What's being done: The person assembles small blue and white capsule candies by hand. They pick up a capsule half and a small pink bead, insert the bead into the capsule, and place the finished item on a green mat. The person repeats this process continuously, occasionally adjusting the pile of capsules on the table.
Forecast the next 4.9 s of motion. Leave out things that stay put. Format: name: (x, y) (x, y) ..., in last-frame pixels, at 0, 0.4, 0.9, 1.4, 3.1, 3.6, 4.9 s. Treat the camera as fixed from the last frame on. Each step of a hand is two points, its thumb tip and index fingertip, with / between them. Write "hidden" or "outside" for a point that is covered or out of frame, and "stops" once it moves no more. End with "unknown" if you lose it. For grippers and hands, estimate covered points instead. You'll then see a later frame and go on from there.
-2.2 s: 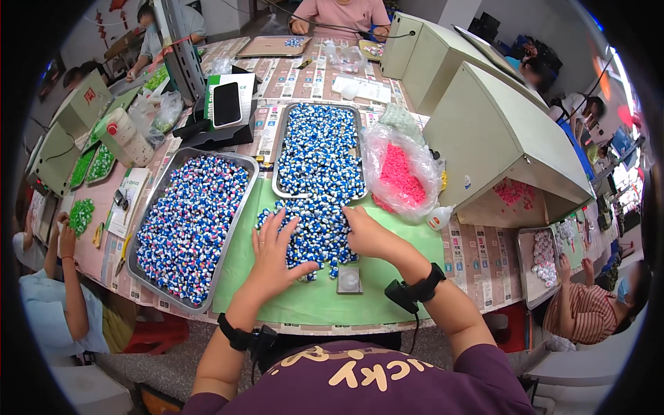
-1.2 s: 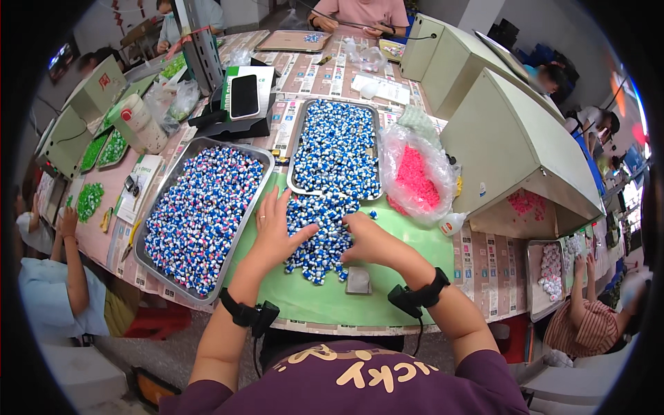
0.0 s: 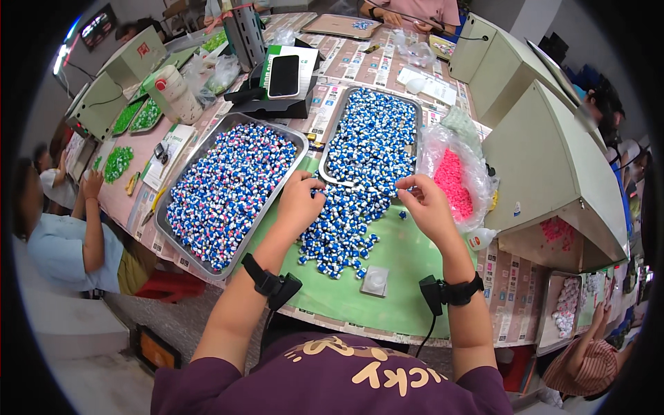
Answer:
pile of blue and white capsules: (339, 232) (339, 232) (339, 232) (339, 232) (339, 232) (353, 217) (346, 232)
left hand: (320, 192)/(321, 188) (320, 190)/(320, 188) (315, 187)/(312, 184) (401, 242)/(408, 224) (371, 158)/(356, 134) (374, 153)/(369, 145) (337, 215)/(333, 179)
right hand: (399, 193)/(399, 187) (401, 197)/(400, 190) (403, 200)/(404, 191) (454, 248)/(435, 246) (392, 151)/(396, 143) (389, 151)/(385, 146) (358, 214)/(350, 199)

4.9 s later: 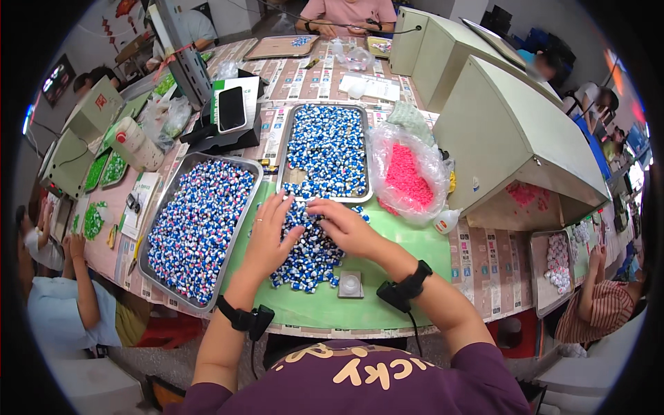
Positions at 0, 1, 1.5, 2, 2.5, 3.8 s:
handful of pink beads: hidden hidden (403, 183) (399, 182) (410, 173) (398, 248)
left hand: (301, 230)/(291, 198) (292, 238)/(277, 208) (292, 233)/(278, 208) unknown
right hand: (321, 225)/(310, 214) (385, 192)/(397, 168) (383, 191)/(389, 173) (384, 180)/(390, 175) (406, 157)/(406, 167) (389, 244)/(398, 241)

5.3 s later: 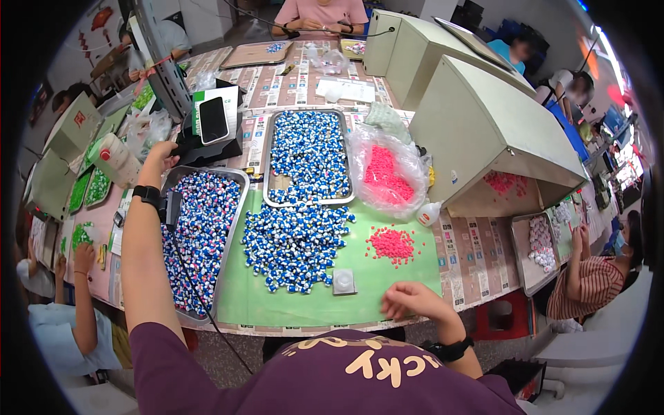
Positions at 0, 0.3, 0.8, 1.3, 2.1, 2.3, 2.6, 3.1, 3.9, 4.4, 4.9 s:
black plastic case: (185, 147) (178, 147) (281, 202) (304, 221) stops
left hand: (175, 143)/(174, 144) (165, 152)/(164, 147) (258, 199)/(261, 188) (292, 215)/(291, 205) (272, 155)/(279, 151) (249, 154)/(254, 153) (230, 155)/(235, 151) (220, 158)/(224, 154) (214, 162)/(219, 159) (302, 218)/(297, 206) (380, 252)/(375, 247)
right hand: (389, 292)/(385, 302) (398, 253)/(391, 256) (352, 216)/(350, 212) (326, 232)/(328, 224) (300, 289)/(273, 286) (294, 295)/(263, 290) (278, 295)/(255, 271) (276, 288)/(264, 260) (273, 296)/(262, 269) (351, 190)/(348, 188) (377, 169)/(373, 169)

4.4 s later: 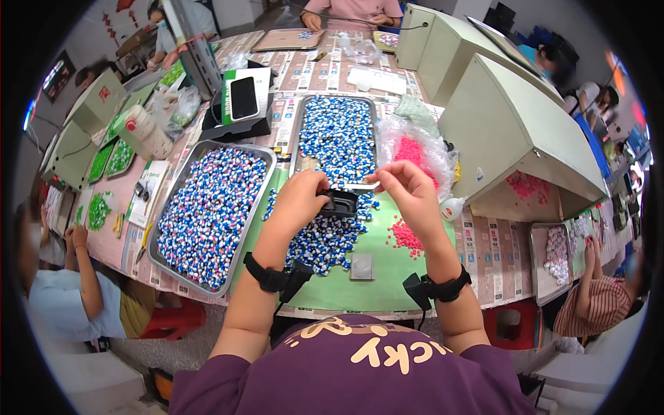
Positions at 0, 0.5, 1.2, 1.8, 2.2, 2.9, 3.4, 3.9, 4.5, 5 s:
left hand: (327, 199)/(323, 187) (403, 240)/(398, 234) (424, 280)/(438, 269) (426, 267)/(438, 274) (412, 284)/(426, 292) (430, 278)/(429, 276) (430, 293)/(433, 271) (428, 312)/(435, 286) (400, 270)/(402, 213) (278, 171)/(274, 158)
right hand: (380, 174)/(376, 172) (407, 157)/(403, 156) (442, 150)/(437, 148) (424, 161)/(423, 160) (410, 175)/(408, 172) (419, 167)/(420, 161) (412, 171)/(413, 163) (419, 168)/(421, 163) (436, 179)/(436, 175) (349, 220)/(354, 192)

